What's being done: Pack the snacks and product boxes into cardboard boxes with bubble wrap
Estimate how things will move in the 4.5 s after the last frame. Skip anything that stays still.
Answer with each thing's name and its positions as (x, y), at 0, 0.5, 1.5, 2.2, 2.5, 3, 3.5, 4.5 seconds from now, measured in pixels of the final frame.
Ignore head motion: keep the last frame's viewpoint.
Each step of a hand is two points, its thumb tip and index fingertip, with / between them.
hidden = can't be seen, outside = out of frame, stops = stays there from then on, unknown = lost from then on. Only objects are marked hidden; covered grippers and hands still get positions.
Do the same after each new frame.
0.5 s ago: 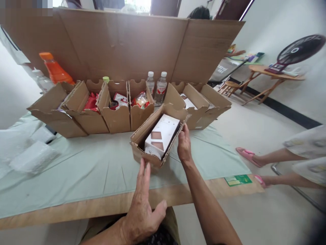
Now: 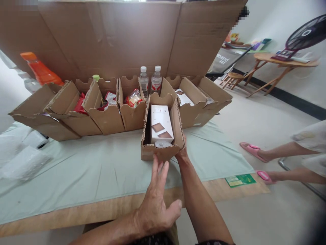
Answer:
cardboard box with white product carton: (162, 129) (166, 124) (154, 102) stops
cardboard box with rice cracker bag: (132, 104) (132, 104) (132, 104) (130, 105) (142, 155) (153, 162) (136, 130) (131, 131)
bubble wrap sheet: (24, 164) (24, 164) (24, 164) (24, 164) (24, 164) (24, 164) (24, 164) (60, 169)
left hand: (173, 200)/(167, 162) (169, 182)/(168, 155) (160, 148)/(162, 135) (134, 197)/(140, 185) (112, 184)/(106, 166) (123, 184)/(120, 165) (116, 161)/(111, 146) (33, 177)/(39, 176)
right hand: (178, 127)/(170, 121) (173, 130)/(167, 129) (179, 128)/(173, 130) (133, 117)/(129, 116) (169, 188)/(158, 182) (177, 186)/(181, 176) (155, 157)/(159, 148) (154, 164)/(155, 156)

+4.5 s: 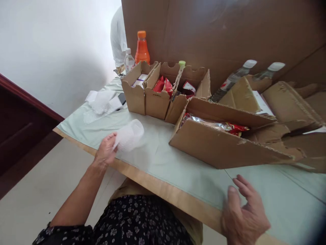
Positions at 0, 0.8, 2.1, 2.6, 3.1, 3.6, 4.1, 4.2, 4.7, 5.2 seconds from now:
bubble wrap sheet: (129, 135) (178, 174) (178, 174) (177, 175) (177, 176) (148, 165) (151, 150) (150, 149) (150, 147) (150, 154)
left hand: (122, 134)/(121, 135) (146, 171)/(148, 166) (149, 155)/(148, 143) (168, 172)/(174, 166) (144, 158)/(140, 158) (148, 131)/(150, 119) (139, 167)/(143, 153) (141, 163)/(142, 152) (142, 163)/(140, 147) (140, 167)/(144, 160)
right hand: (227, 184)/(228, 175) (207, 199)/(216, 187) (242, 206)/(254, 197) (232, 202)/(234, 191) (225, 186)/(224, 187) (162, 202)/(156, 184) (166, 172)/(162, 163) (164, 170)/(164, 157) (160, 175)/(151, 168) (159, 175)/(157, 168)

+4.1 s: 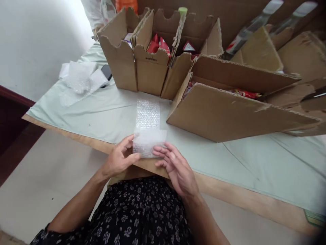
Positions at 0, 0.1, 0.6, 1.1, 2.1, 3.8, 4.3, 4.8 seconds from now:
cardboard box with rice cracker bag: (229, 102) (229, 102) (229, 102) (229, 102) (229, 102) (242, 110) (237, 106) (242, 102)
bubble wrap sheet: (149, 131) (148, 130) (148, 128) (148, 135) (147, 139) hidden (259, 123) (264, 116)
left hand: (137, 150)/(140, 135) (139, 145)/(139, 134) (140, 145)/(137, 128) (138, 150)/(142, 142) (141, 149)/(142, 140) (197, 116)/(212, 115) (195, 116)/(209, 115) (187, 118)/(178, 74)
right hand: (169, 152)/(162, 143) (166, 150)/(165, 137) (160, 155)/(150, 150) (160, 156)/(158, 149) (154, 150)/(149, 145) unknown

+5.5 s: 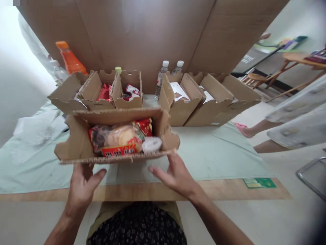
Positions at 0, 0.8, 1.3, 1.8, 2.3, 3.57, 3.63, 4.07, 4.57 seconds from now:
cardboard box with rice cracker bag: (120, 138) (171, 137) (179, 130) (176, 126) (165, 118) (152, 96) stops
cardboard box with dark red snack pouch: (128, 92) (128, 92) (128, 92) (128, 92) (128, 92) (128, 92) (128, 92) (129, 100) (169, 159)
bubble wrap sheet: (151, 144) (191, 142) (180, 140) (171, 138) (163, 136) hidden hidden hidden hidden
left hand: (109, 163)/(98, 145) (149, 152)/(142, 134) (155, 133)/(146, 118) (156, 137)/(151, 122) (146, 130)/(148, 121) unknown
right hand: (153, 163)/(156, 141) (186, 157)/(190, 156) (178, 166)/(187, 153) (164, 175)/(174, 158) (151, 168)/(155, 149) (128, 112)/(124, 96) (127, 108)/(125, 95) (134, 109)/(132, 108) (215, 180)/(216, 161)

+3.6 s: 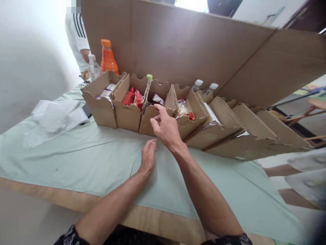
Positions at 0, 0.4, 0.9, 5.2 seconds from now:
cardboard box with dark red snack pouch: (157, 107) (155, 111) (194, 194) (198, 147)
bubble wrap sheet: (53, 114) (53, 114) (53, 114) (104, 183)
right hand: (154, 120)/(154, 105) (160, 123)/(157, 120) outside/(267, 221) unknown

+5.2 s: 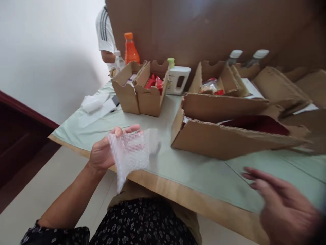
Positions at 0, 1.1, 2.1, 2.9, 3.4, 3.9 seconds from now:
bubble wrap sheet: (131, 152) (174, 165) (173, 168) (154, 147) (153, 145) (153, 154)
left hand: (118, 135)/(119, 141) (165, 169)/(175, 169) (144, 151)/(144, 151) (147, 164)/(151, 156) (151, 154)/(152, 141) (147, 166)/(151, 164)

